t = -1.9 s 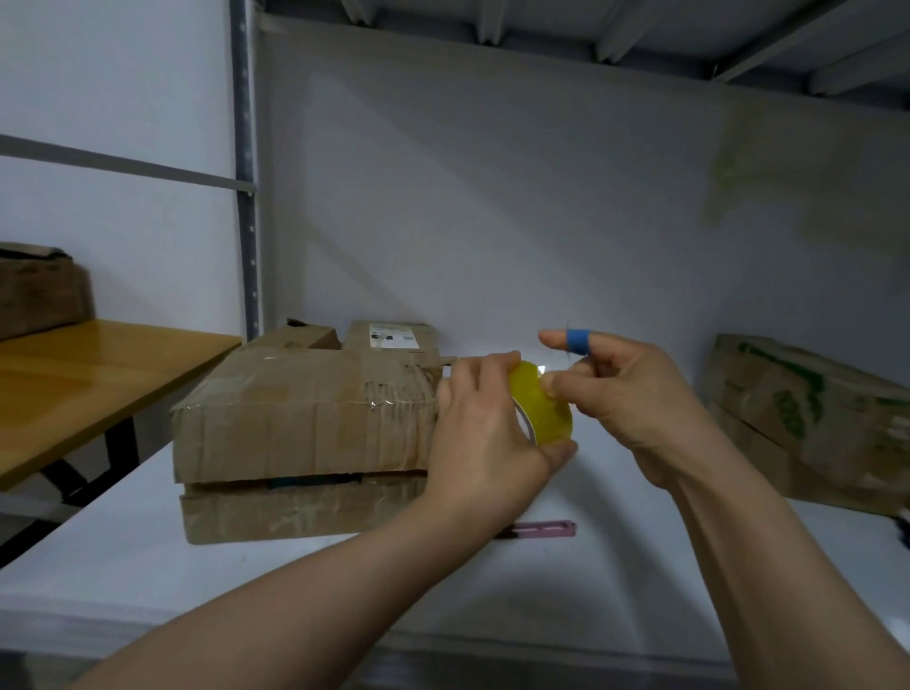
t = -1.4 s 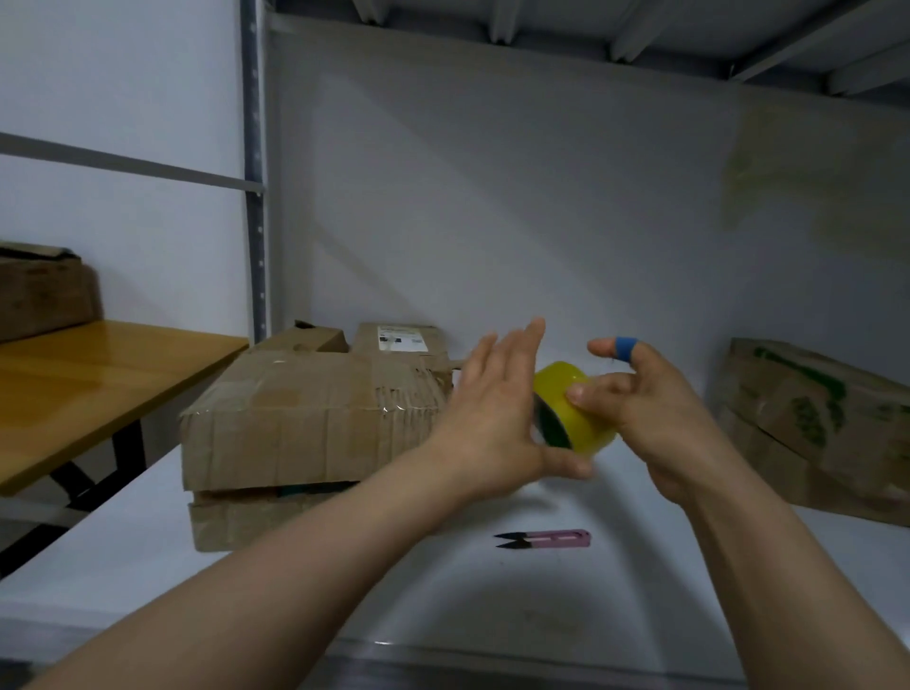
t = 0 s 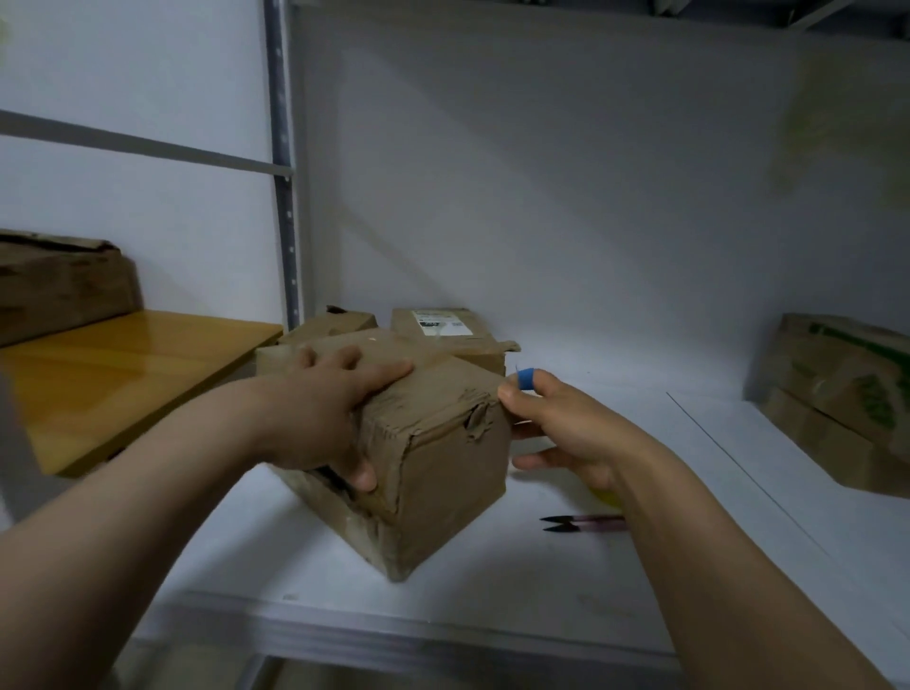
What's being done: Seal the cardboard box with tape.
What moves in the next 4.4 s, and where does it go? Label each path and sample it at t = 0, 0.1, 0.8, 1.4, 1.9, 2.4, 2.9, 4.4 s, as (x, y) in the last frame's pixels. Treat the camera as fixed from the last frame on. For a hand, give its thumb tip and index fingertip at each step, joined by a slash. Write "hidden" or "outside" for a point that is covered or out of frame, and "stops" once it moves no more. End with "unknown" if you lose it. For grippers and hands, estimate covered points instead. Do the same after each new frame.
worn brown cardboard box: (405, 452) (400, 455) (389, 459) (336, 377) (392, 394) (408, 399) (411, 401) (420, 406)
left hand: (378, 483)/(419, 353) (376, 487)/(408, 356) (365, 477)/(333, 354) (353, 289)/(346, 315) (451, 257)/(410, 296) (444, 241)/(407, 269) (480, 274)/(450, 292) (479, 283)/(465, 284)
right hand: (501, 385)/(494, 383) (501, 383)/(494, 364) (471, 398)/(480, 376) (471, 314)/(417, 357) (456, 316)/(448, 385) (432, 340)/(457, 299) (434, 352)/(461, 305) (460, 329)/(468, 302)

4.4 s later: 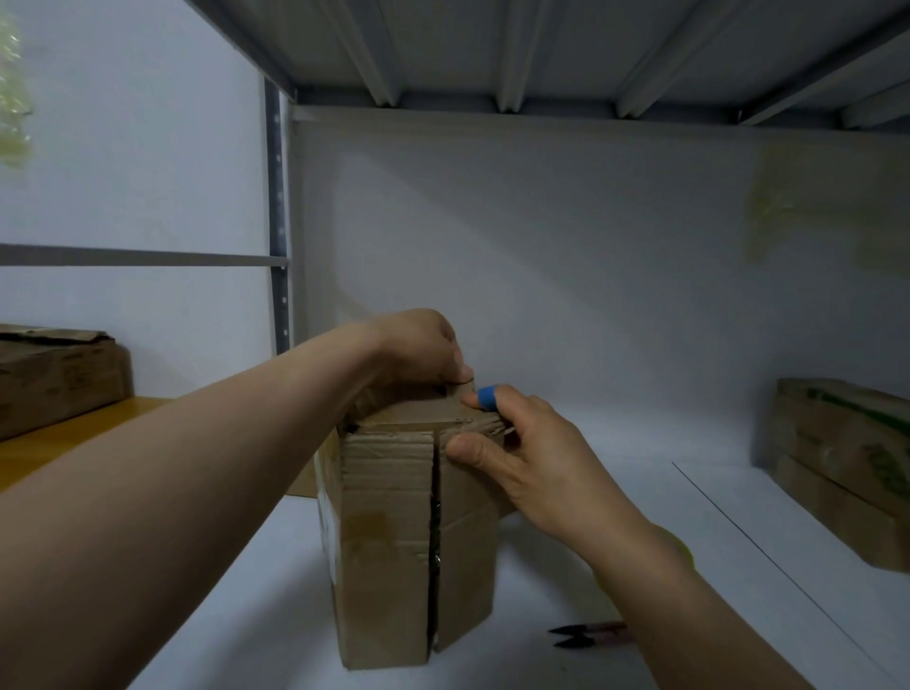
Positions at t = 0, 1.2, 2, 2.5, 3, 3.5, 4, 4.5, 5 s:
worn brown cardboard box: (412, 519) (381, 513) (378, 513) (380, 505) (401, 537) stops
yellow packing tape roll: (680, 551) (680, 551) (680, 551) (680, 551) (649, 598) (653, 549) (698, 550) (675, 546) (661, 550)
left hand: (471, 374)/(457, 374) (387, 378)/(383, 352) (426, 383)/(424, 370) (432, 346)/(426, 352) (616, 406)/(600, 409) (567, 427)/(595, 404) (595, 429)/(591, 420) (569, 428)/(595, 420) (562, 390)/(580, 365)
right hand: (451, 437)/(459, 398) (408, 461)/(435, 385) (442, 420)/(450, 390) (534, 436)/(527, 402) (672, 594)/(640, 537) (635, 511)/(625, 497) (613, 454)/(600, 436) (606, 472)/(619, 419) (608, 458)/(600, 414)

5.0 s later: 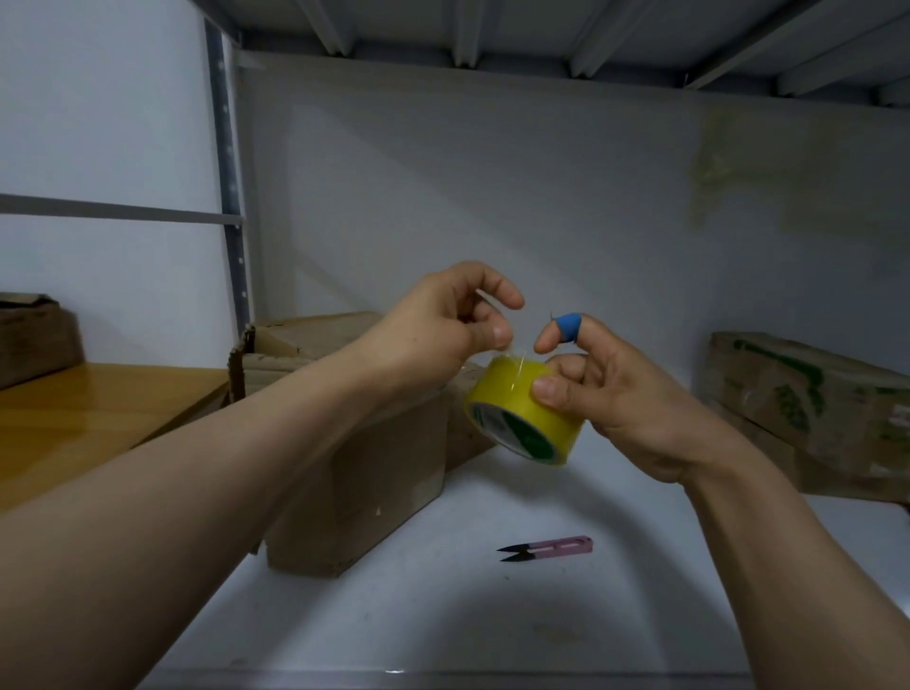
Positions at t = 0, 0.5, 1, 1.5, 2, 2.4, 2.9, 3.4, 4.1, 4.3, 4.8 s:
worn brown cardboard box: (355, 467) (355, 467) (355, 467) (355, 467) (355, 467) (355, 467) (343, 446) (340, 445) (336, 450) (331, 442) (329, 416)
yellow packing tape roll: (525, 410) (553, 437) (484, 408) (447, 379) (469, 449) (488, 469) (475, 475) (456, 491) (439, 499) (401, 505) (404, 509)
pink thread snips: (547, 548) (547, 548) (547, 548) (547, 548) (547, 548) (547, 548) (547, 548) (547, 548) (547, 548) (547, 548) (526, 552)
left hand: (501, 333)/(516, 309) (516, 340)/(529, 284) (467, 315)/(472, 321) (409, 293)/(406, 298) (343, 279)/(339, 287) (366, 295)/(361, 300) (355, 310)/(358, 309) (344, 315)/(333, 268) (379, 371)/(397, 337) (364, 369)/(390, 334) (401, 410)/(378, 402)
right hand: (536, 387)/(534, 353) (518, 369)/(519, 379) (496, 348)/(477, 363) (454, 320)/(458, 299) (446, 365)/(431, 351) (460, 391)/(432, 372) (449, 397)/(423, 373) (429, 419)/(410, 391) (413, 425)/(396, 394) (398, 445)/(382, 403) (543, 552)/(521, 526)

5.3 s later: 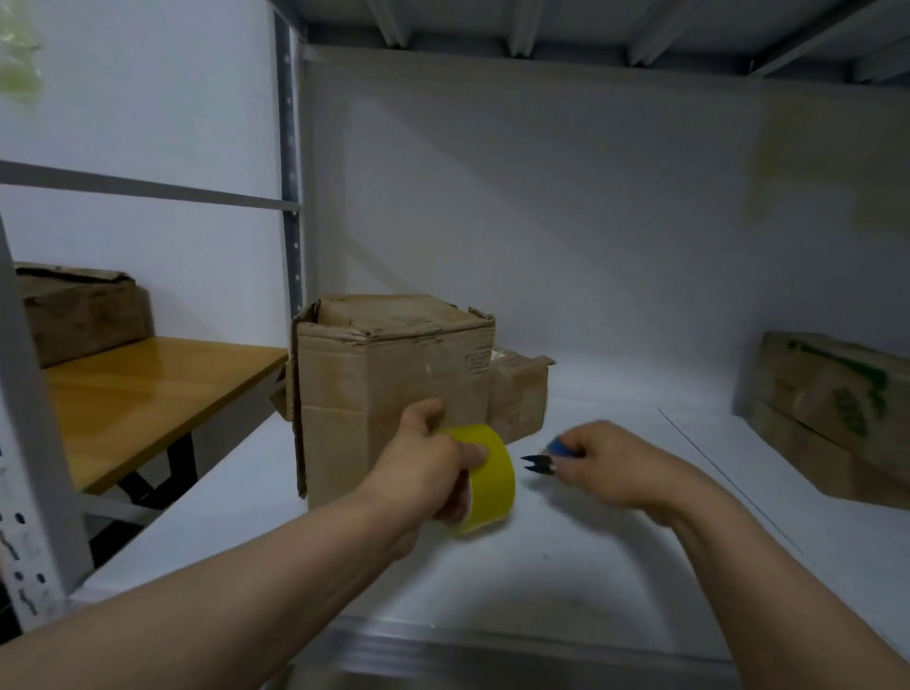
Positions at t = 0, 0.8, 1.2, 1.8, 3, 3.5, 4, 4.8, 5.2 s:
yellow packing tape roll: (476, 479) (465, 478) (465, 479) (459, 481) (434, 486) (438, 486) (439, 484) (458, 518) (472, 515)
pink thread snips: (547, 464) (488, 380) (481, 373) (468, 380) (484, 340) (476, 404) (463, 391) (530, 471) (577, 511)
left hand: (478, 444)/(444, 407) (459, 398)/(461, 420) (459, 401)/(457, 428) (457, 403)/(457, 428) (461, 416)/(461, 423) (459, 416)/(465, 424) (461, 415)/(468, 423) (491, 449)/(500, 450) (495, 444)/(510, 451)
right hand: (554, 466)/(560, 477) (476, 387)/(492, 397) (468, 370)/(489, 391) (460, 379)/(483, 395) (467, 335)/(455, 363) (479, 406)/(484, 409) (463, 395)/(469, 399) (535, 480)/(539, 472) (508, 390)/(498, 435)

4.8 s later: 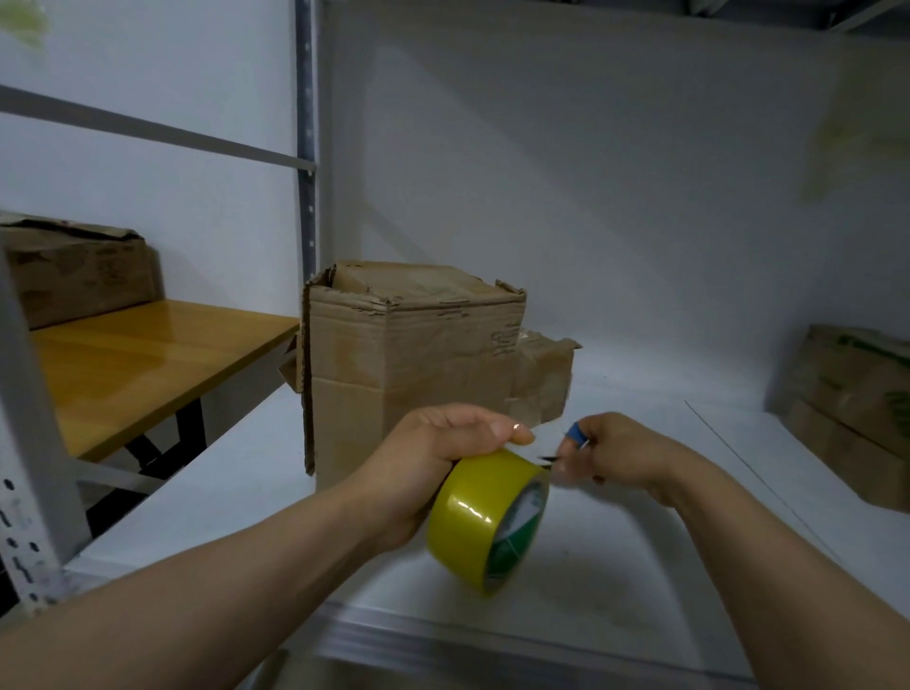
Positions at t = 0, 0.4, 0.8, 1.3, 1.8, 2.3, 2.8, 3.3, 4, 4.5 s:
yellow packing tape roll: (488, 519) (500, 514) (548, 512) (554, 440) (544, 433) (541, 423) (533, 445) (589, 464) (571, 435) (571, 435)
pink thread snips: (556, 462) (590, 504) stops
left hand: (521, 439)/(530, 440) (523, 432)/(538, 441) (564, 462)/(554, 447) (568, 450)/(502, 354) (573, 431)/(518, 357) (546, 429)/(552, 363) (534, 431)/(507, 353) (560, 437)/(539, 384) (489, 269)/(476, 195) (461, 247)/(442, 211)
right hand: (558, 471)/(562, 463) (542, 374)/(525, 422) (537, 401)/(534, 410) (562, 372)/(557, 380) (579, 366)/(568, 378) (561, 382)/(560, 394) (586, 386)/(586, 363) (584, 434)/(595, 338) (509, 259)/(487, 254) (476, 226)/(479, 215)

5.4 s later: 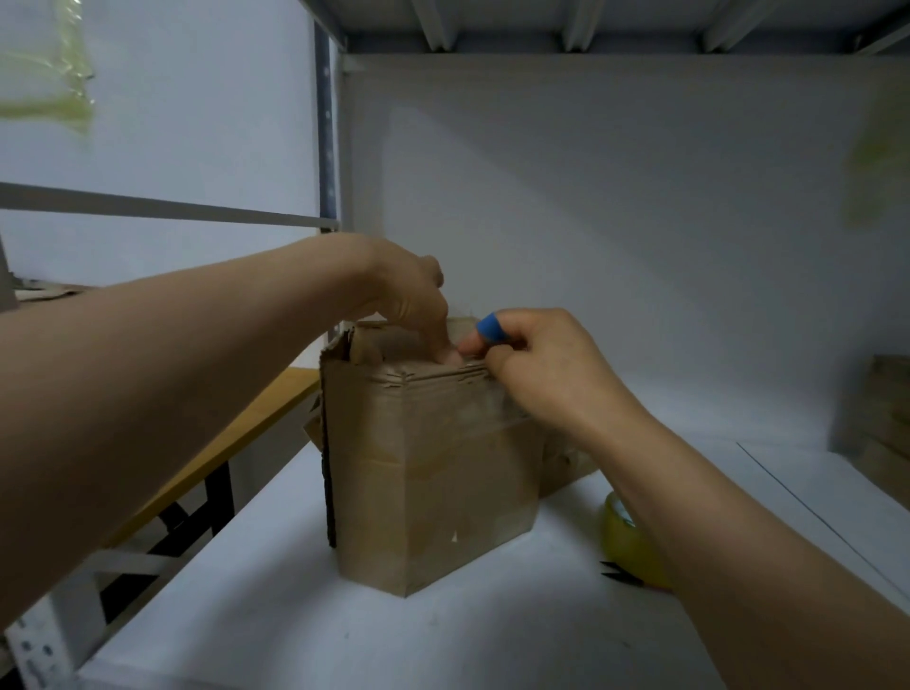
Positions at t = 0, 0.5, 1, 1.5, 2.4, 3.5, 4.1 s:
worn brown cardboard box: (429, 455) (428, 464) (423, 462) (413, 459) (426, 454) (440, 456) (448, 476)
left hand: (455, 365)/(440, 282) (499, 313)/(439, 332) (454, 325)/(432, 317) (437, 323)/(424, 319) (427, 291)/(412, 257) (416, 422)/(361, 367) (385, 481)/(418, 436)
right hand: (492, 350)/(460, 350) (461, 390)/(478, 339) (424, 409)/(429, 337) (424, 418)/(422, 333) (485, 409)/(556, 297) (479, 447)/(497, 404) (442, 416)/(472, 335)

